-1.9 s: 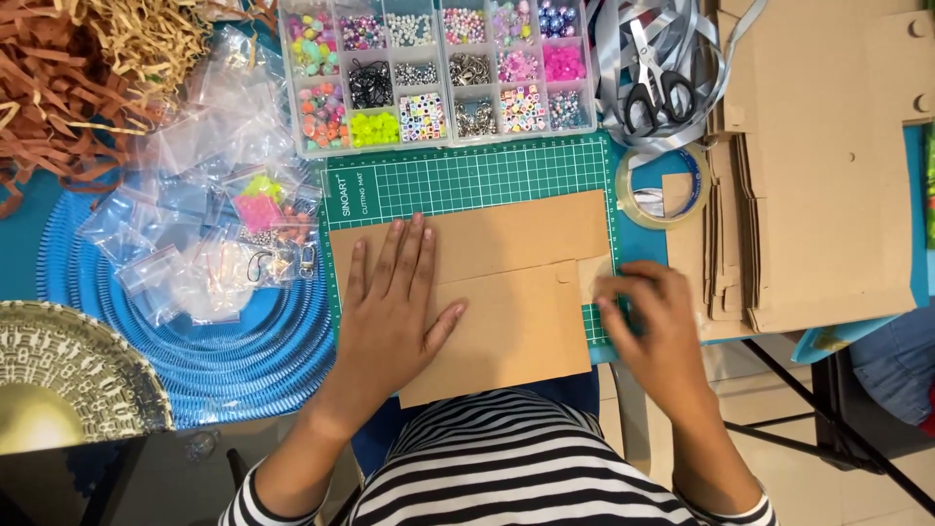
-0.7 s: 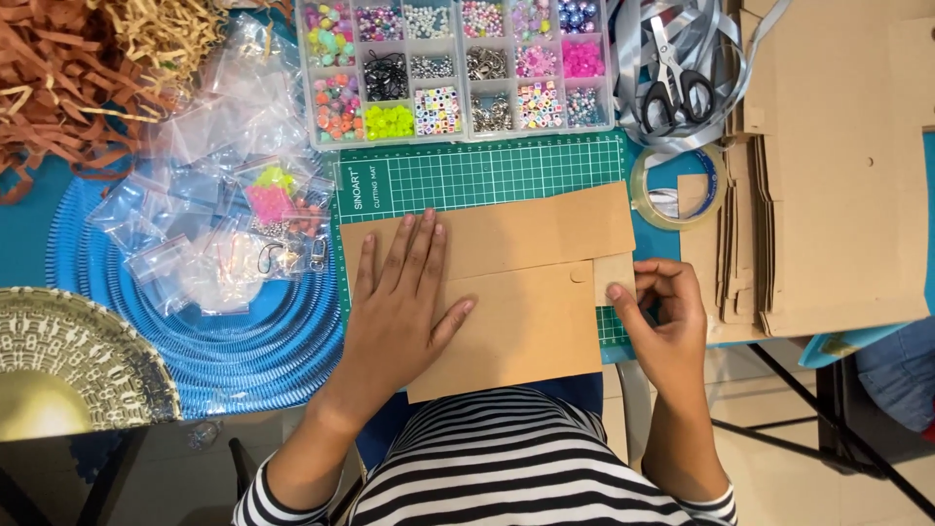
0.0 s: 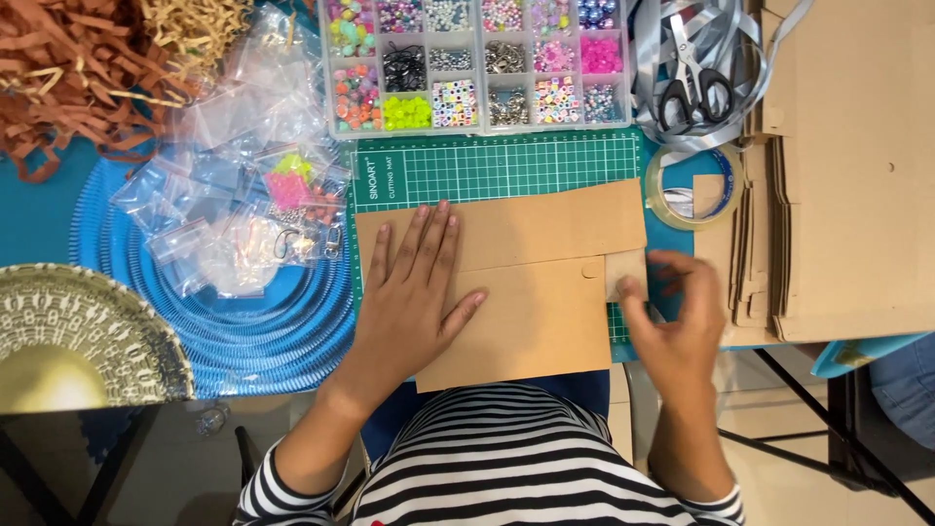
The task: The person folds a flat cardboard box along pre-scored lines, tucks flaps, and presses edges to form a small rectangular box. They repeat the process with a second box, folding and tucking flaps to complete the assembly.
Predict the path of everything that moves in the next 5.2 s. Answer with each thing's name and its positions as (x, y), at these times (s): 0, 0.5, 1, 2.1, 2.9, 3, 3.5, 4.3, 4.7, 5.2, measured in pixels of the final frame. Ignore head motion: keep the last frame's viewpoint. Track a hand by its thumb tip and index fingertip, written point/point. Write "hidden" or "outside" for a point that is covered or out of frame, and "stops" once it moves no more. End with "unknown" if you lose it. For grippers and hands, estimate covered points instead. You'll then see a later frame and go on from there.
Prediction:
brown cardboard box blank: (504, 285) (511, 284) (511, 284) (511, 281) (510, 277) (510, 283) (508, 288) (596, 357) (528, 229) (543, 228)
left hand: (488, 296)/(459, 219) (497, 296)/(496, 229) (478, 281)/(442, 216) (497, 292)/(475, 223) (516, 310)/(515, 248) (494, 314)/(477, 249) (452, 251)/(476, 218) (361, 312)/(387, 249) (365, 289)/(341, 239) (444, 389)/(450, 300)
right hand: (631, 278)/(658, 258) (496, 308)/(522, 211) (543, 277)/(584, 192) (486, 305)/(510, 186) (522, 303)/(536, 230) (522, 302)/(537, 229) (513, 316)/(517, 262) (753, 474)/(718, 458) (724, 259)/(702, 247) (732, 252)/(741, 234)

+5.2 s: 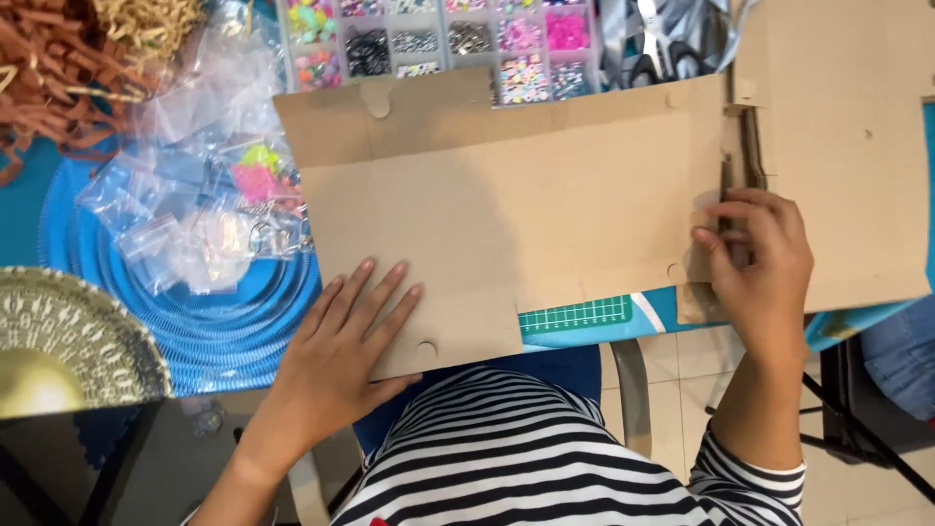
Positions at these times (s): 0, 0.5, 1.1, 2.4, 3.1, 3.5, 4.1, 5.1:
brown cardboard box blank: (514, 212) (511, 211) (514, 206) (511, 211) (503, 208) (501, 201) (503, 209) (494, 207)
left hand: (422, 378)/(421, 288) (382, 319)/(371, 265) (400, 299)/(403, 272) (475, 346)/(470, 282) (424, 318)/(408, 288) (520, 344)/(527, 274) (525, 336)/(527, 269) (494, 342)/(473, 259)
right hand: (704, 228)/(712, 210) (509, 298)/(505, 289) (485, 281)/(483, 267) (472, 373)/(470, 284) (552, 304)/(543, 285) (541, 275)/(547, 256) (528, 320)/(512, 287) (471, 354)/(471, 279)

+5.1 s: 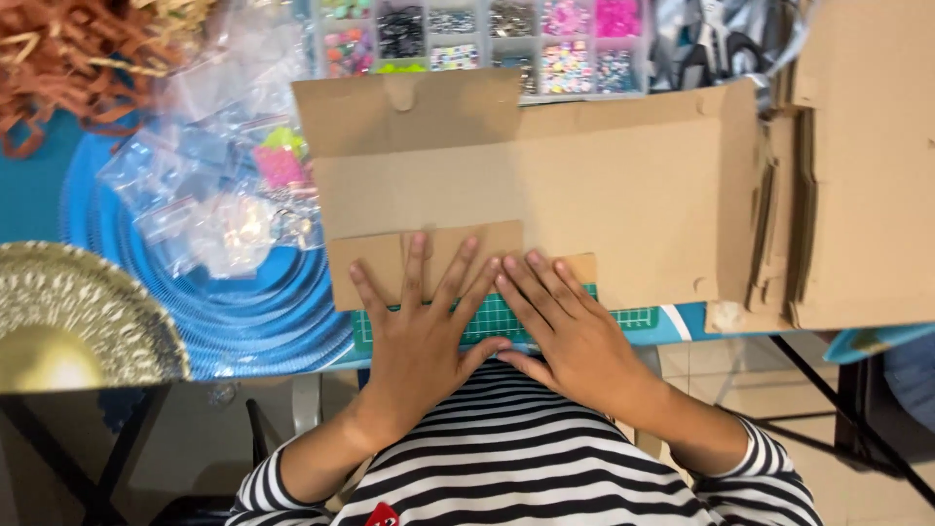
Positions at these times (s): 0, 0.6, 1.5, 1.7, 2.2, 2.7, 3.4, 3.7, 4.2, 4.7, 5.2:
brown cardboard box blank: (526, 202) (516, 204) (503, 205) (503, 206) (504, 202) (513, 202) (533, 218) (567, 212) (648, 216) (391, 188) (439, 249)
left hand: (518, 342)/(502, 256) (537, 365)/(529, 267) (605, 373)/(613, 265) (605, 371)/(614, 265) (605, 370)/(614, 267) (599, 374)/(611, 270) (585, 398)/(619, 325) (534, 328)/(547, 263) (612, 172)/(620, 52) (301, 256)/(218, 214) (395, 377)/(423, 383)
right hand: (493, 352)/(498, 276) (622, 284)/(628, 271) (607, 324)/(620, 279) (628, 318)/(659, 268) (734, 309)/(727, 277) (714, 270)/(747, 263) (715, 265)/(771, 226) (742, 277)/(798, 235) (906, 108)/outside (656, 250)/(659, 164) (657, 310)/(623, 275)

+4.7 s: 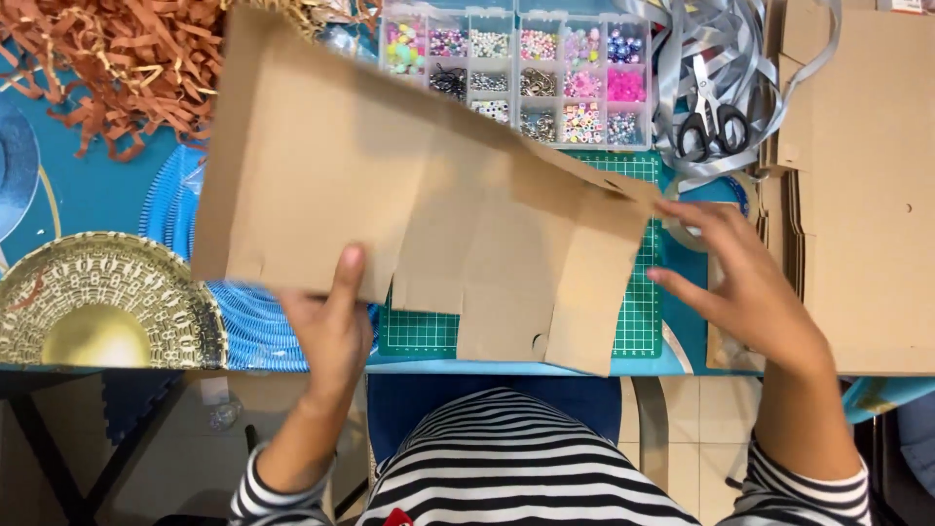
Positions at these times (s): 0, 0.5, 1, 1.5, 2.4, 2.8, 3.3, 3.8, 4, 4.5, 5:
brown cardboard box blank: (431, 205) (464, 264) (475, 257) (477, 251) (464, 256) (466, 257) (483, 262) (466, 267) (485, 271) (509, 255) (514, 250)
left hand: (352, 254)/(287, 215) (416, 372)/(439, 383) (549, 365)/(579, 348) (571, 299)/(602, 288) (604, 356)/(614, 286) (598, 349)/(612, 283) (497, 348)/(522, 317) (465, 335)/(490, 320) (483, 335)/(502, 318) (507, 292)/(508, 283) (492, 341)/(498, 294)
right hand: (656, 278)/(658, 204) (658, 337)/(627, 300) (634, 273)/(683, 237) (638, 298)/(639, 282) (600, 336)/(610, 289) (604, 326)/(609, 284) (607, 322)/(619, 280) (606, 322)/(634, 277) (627, 325)/(647, 298) (593, 344)/(600, 339) (499, 371)/(503, 296)

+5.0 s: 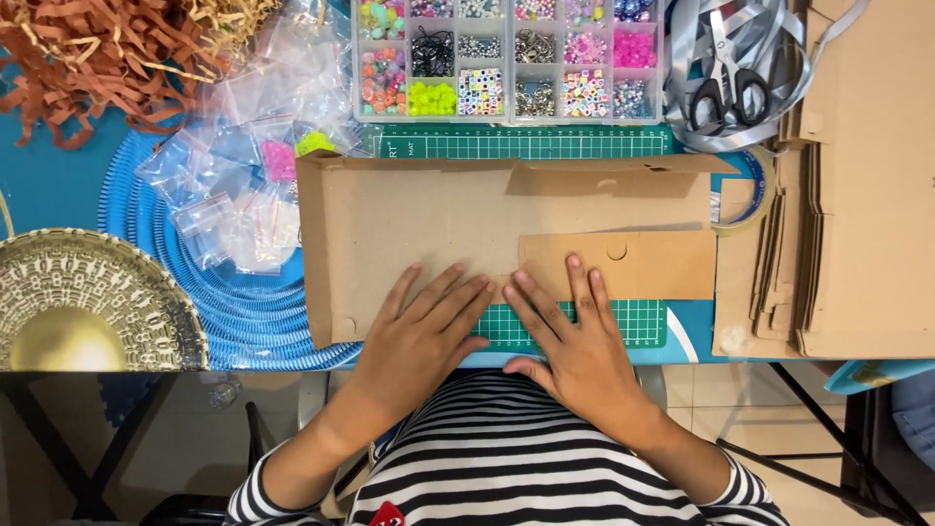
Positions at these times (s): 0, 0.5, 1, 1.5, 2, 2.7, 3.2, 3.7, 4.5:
brown cardboard box blank: (511, 237) (513, 234) (515, 234) (514, 230) (507, 228) (513, 225) (522, 215) stops
left hand: (489, 335)/(495, 286) (427, 320)/(449, 299) (470, 355)/(439, 289) (483, 361)/(458, 282) (507, 376)/(485, 285) (508, 365)/(484, 282) (497, 354)/(476, 282) (322, 316)/(324, 312) (350, 301)/(340, 289)
right hand: (496, 366)/(500, 287) (486, 372)/(492, 288) (480, 374)/(489, 288) (458, 387)/(462, 290) (519, 365)/(565, 255) (585, 361)/(686, 277) (473, 393)/(473, 292) (468, 376)/(466, 290) (465, 370)/(464, 289)

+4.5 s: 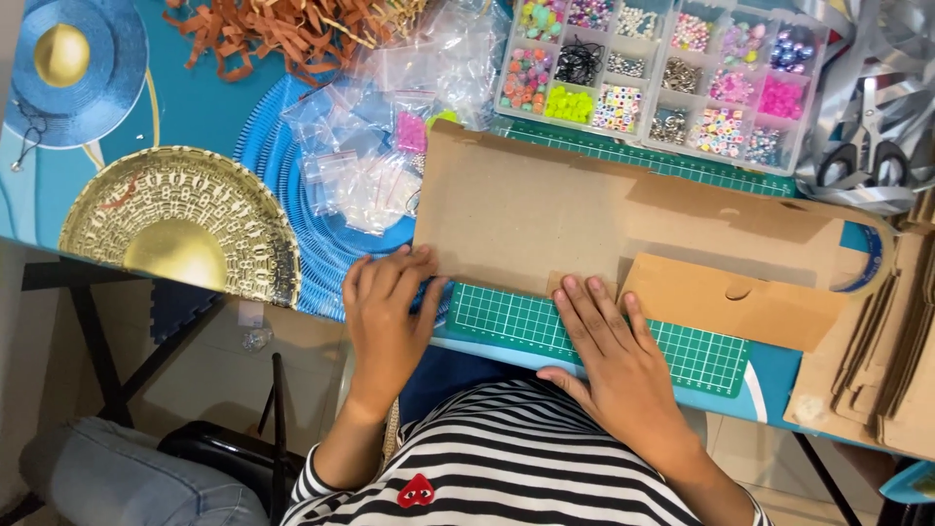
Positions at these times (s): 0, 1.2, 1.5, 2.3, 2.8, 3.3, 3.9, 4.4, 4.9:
brown cardboard box blank: (628, 231) (614, 237) (619, 247) (624, 252) (629, 185) (709, 157) (677, 151) (672, 147) (665, 161)
left hand: (444, 278)/(438, 265) (563, 317)/(565, 253) (574, 311)/(576, 237) (437, 267)/(409, 263) (468, 143)/(459, 98) (714, 24)/outside (538, 322)/(612, 295) (560, 330)/(546, 253) (568, 318)/(582, 292)
right hand: (535, 371)/(557, 293) (551, 370)/(566, 303) (563, 377)/(572, 313) (845, 222)/(866, 196) (838, 317)/(838, 322) (667, 351)/(696, 317) (687, 354)/(754, 298) (662, 360)/(700, 326) (656, 366)/(652, 348)

